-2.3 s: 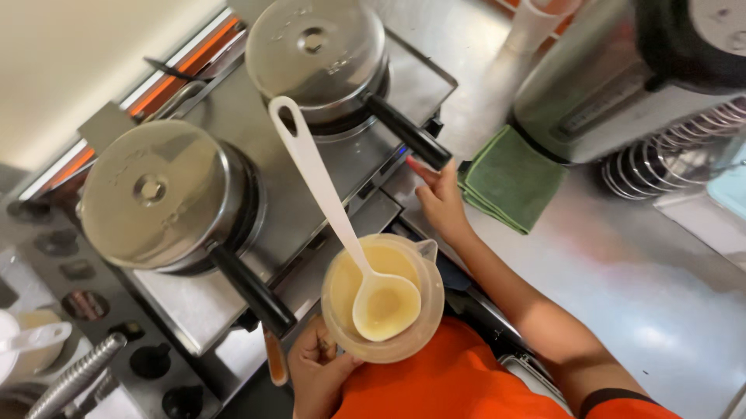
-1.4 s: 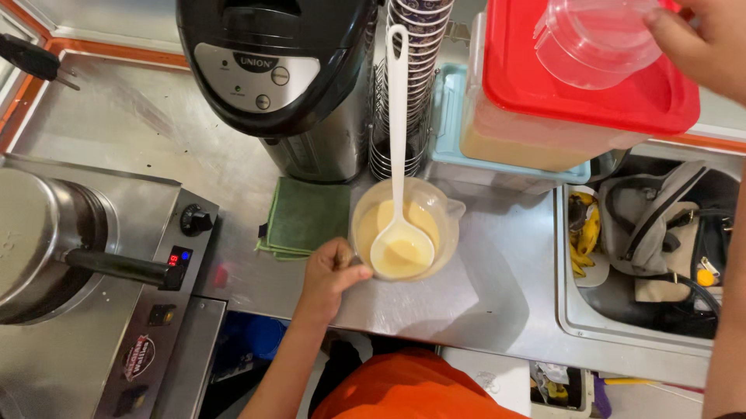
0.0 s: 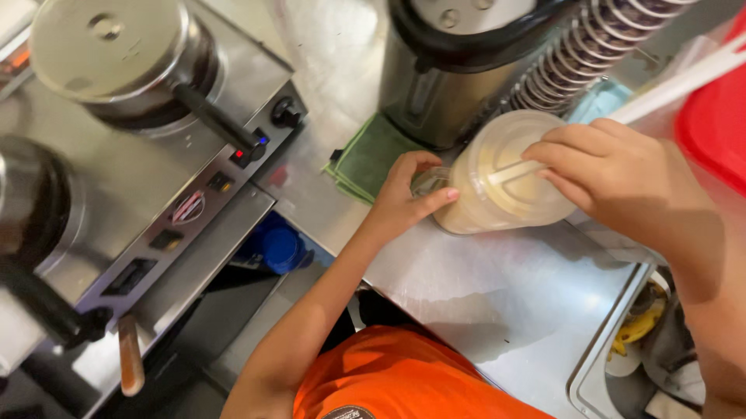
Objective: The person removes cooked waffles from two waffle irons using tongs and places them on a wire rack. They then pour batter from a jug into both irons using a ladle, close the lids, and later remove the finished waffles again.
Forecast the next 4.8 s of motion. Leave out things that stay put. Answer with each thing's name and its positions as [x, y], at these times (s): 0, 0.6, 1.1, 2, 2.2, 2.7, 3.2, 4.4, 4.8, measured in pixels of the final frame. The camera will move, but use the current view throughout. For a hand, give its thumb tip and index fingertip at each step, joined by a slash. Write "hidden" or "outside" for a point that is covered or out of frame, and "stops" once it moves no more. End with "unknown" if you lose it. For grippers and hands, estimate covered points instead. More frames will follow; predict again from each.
clear batter jug with white ladle: [501, 180] [400, 226] hidden hidden hidden hidden hidden hidden hidden
left hand: [450, 192]/[436, 164] [291, 367]/[290, 364] outside outside outside outside outside outside outside
right hand: [552, 173]/[538, 153] [289, 302]/[275, 296] outside outside outside outside outside outside outside

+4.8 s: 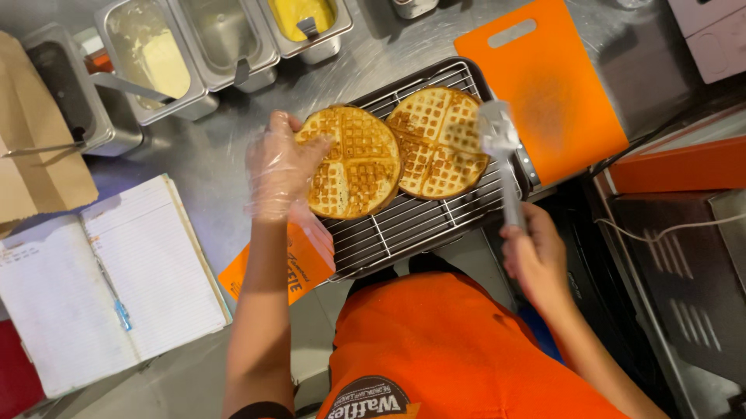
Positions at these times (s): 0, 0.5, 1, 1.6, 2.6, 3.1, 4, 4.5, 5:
metal tongs: [508, 180] [501, 201] [522, 186] [624, 86] [624, 97] [526, 165] [456, 190] [450, 188] [453, 197]
round waffle with pale patches: [439, 143] [439, 143] [449, 139] [642, 50] [625, 63] [480, 135] [430, 205] [426, 207] [430, 211]
round golden-brown waffle: [347, 162] [347, 181] stops
left hand: [327, 141]/[296, 126] [432, 130]/[444, 85] [475, 120]/[480, 104] [419, 151]/[397, 103] [372, 114]/[344, 77] [474, 105]/[467, 80] [324, 138]/[320, 119] [329, 140]/[326, 120] [332, 144]/[334, 129]
right hand: [509, 226]/[506, 209] [512, 249]/[506, 236] [546, 224]/[554, 195] [620, 144]/[633, 136] [624, 144]/[636, 139] [550, 205]/[548, 187] [515, 202]/[526, 195] [513, 204]/[522, 196] [516, 208]/[529, 203]

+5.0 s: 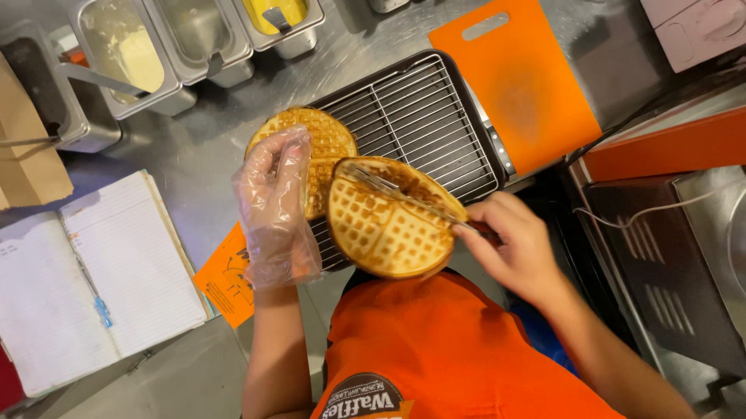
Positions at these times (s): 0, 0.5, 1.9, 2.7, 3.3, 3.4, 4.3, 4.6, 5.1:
metal tongs: [420, 204] [461, 155] [492, 175] [511, 169] [443, 218] [521, 174] [488, 163] [457, 163] [500, 173]
round waffle with pale patches: [394, 218] [436, 157] [495, 147] [506, 143] [421, 221] [490, 154] [465, 147] [435, 138] [388, 152]
orange paper waffle sleeve: [233, 277] [233, 277] [277, 271] [277, 271] [233, 255] [226, 260] [195, 272] stops
left hand: [294, 152]/[296, 137] [389, 141]/[380, 121] [293, 268]/[262, 226] [281, 260]/[266, 250] [237, 220]/[197, 191] [242, 215]/[210, 195] [298, 197]/[276, 176] [390, 147]/[373, 115] [365, 122]/[346, 101]
right hand: [480, 214]/[492, 209] [500, 196]/[511, 195] [519, 209]/[538, 211] [539, 213]/[558, 216] [504, 237]/[512, 229] [550, 207]/[561, 203] [516, 205]/[526, 206] [480, 205]/[482, 211] [512, 209]/[519, 202]

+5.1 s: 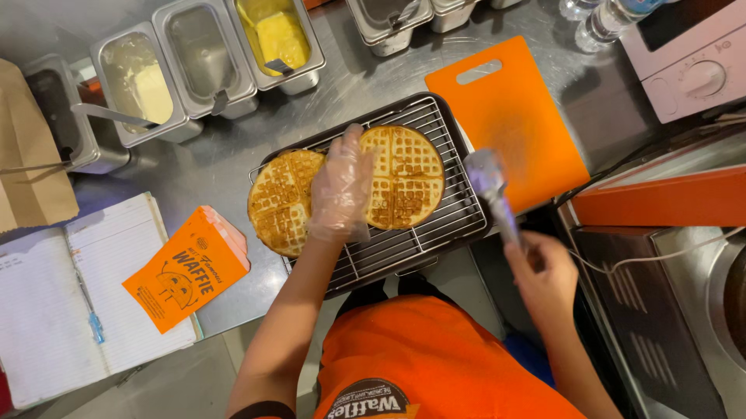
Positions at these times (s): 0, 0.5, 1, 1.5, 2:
metal tongs: [500, 209] [525, 152] [519, 201] stops
round waffle with pale patches: [394, 177] [407, 194] stops
metal butter spreader: [279, 66] [279, 66] [279, 45] [279, 31] [310, 38]
left hand: [375, 147]/[359, 125] [357, 156]/[348, 140] [291, 100]/[307, 101] [291, 94]/[305, 99] [285, 87]/[297, 92]
right hand: [508, 247]/[517, 241] [505, 156]/[531, 129] [321, 84]/[329, 84] [342, 40]/[334, 36] [350, 31]/[346, 34]

